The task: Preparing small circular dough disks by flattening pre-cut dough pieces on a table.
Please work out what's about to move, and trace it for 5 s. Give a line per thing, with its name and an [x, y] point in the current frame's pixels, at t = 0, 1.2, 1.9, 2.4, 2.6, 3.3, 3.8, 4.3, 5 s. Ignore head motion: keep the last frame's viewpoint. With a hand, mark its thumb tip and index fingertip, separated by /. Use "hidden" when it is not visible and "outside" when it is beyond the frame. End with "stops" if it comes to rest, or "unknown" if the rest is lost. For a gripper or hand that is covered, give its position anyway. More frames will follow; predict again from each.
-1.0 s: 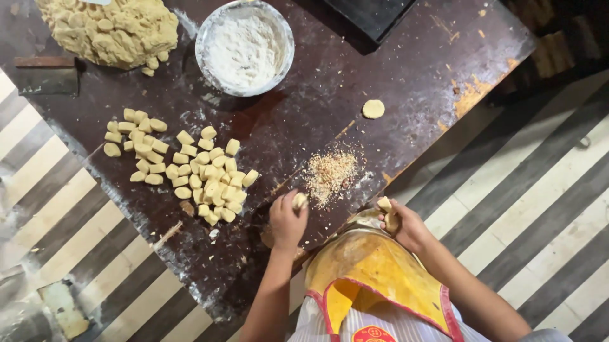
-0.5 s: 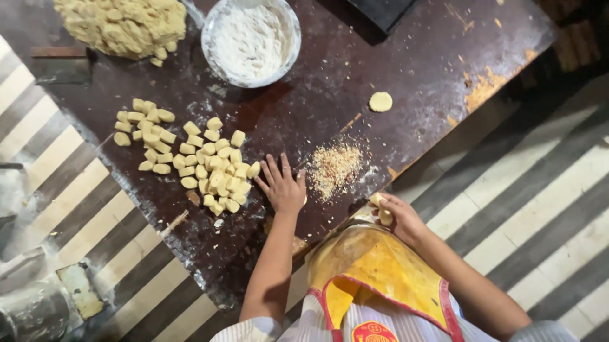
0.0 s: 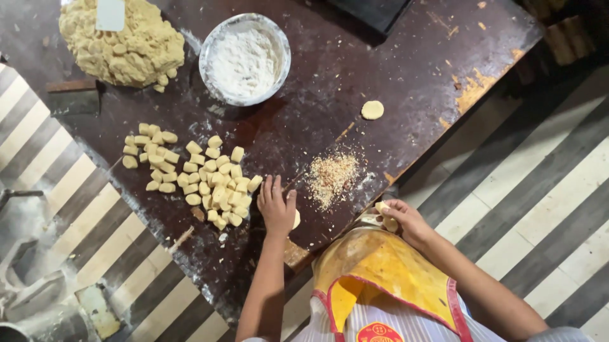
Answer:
small pale dough piece: [295, 219] [277, 228] [384, 67] [384, 67] [384, 67] hidden hidden hidden hidden
small pale dough piece: [382, 207] [385, 207] [375, 214] [327, 181] [310, 199] [307, 210] [302, 206] [369, 203] [412, 101]
small pale dough piece: [390, 223] [390, 225] [383, 222] [379, 220] [381, 219] [380, 211] [397, 197] [410, 196] [353, 187]
left hand: [295, 191]/[279, 177] [284, 231]/[273, 227] [375, 229]/[381, 201] [332, 186]/[324, 172] [316, 202]/[306, 190] [304, 178]/[281, 166] [294, 204]/[280, 196] [370, 202]/[367, 194] [366, 194]/[358, 181]
right hand: [384, 209]/[382, 206] [385, 208]/[378, 209] [376, 214]/[372, 208] [374, 205]/[369, 207] [379, 208]/[374, 211] [381, 214]/[369, 209] [401, 197]/[392, 196] [416, 193]/[404, 192] [394, 191]/[393, 172]

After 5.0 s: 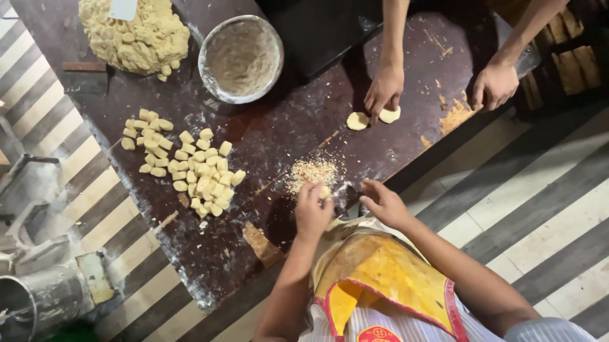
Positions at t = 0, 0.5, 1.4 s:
small pale dough piece: [324, 192] [277, 215] [276, 215]
left hand: [334, 199]/[328, 186] [282, 219]/[271, 210] [266, 186]/[253, 178]

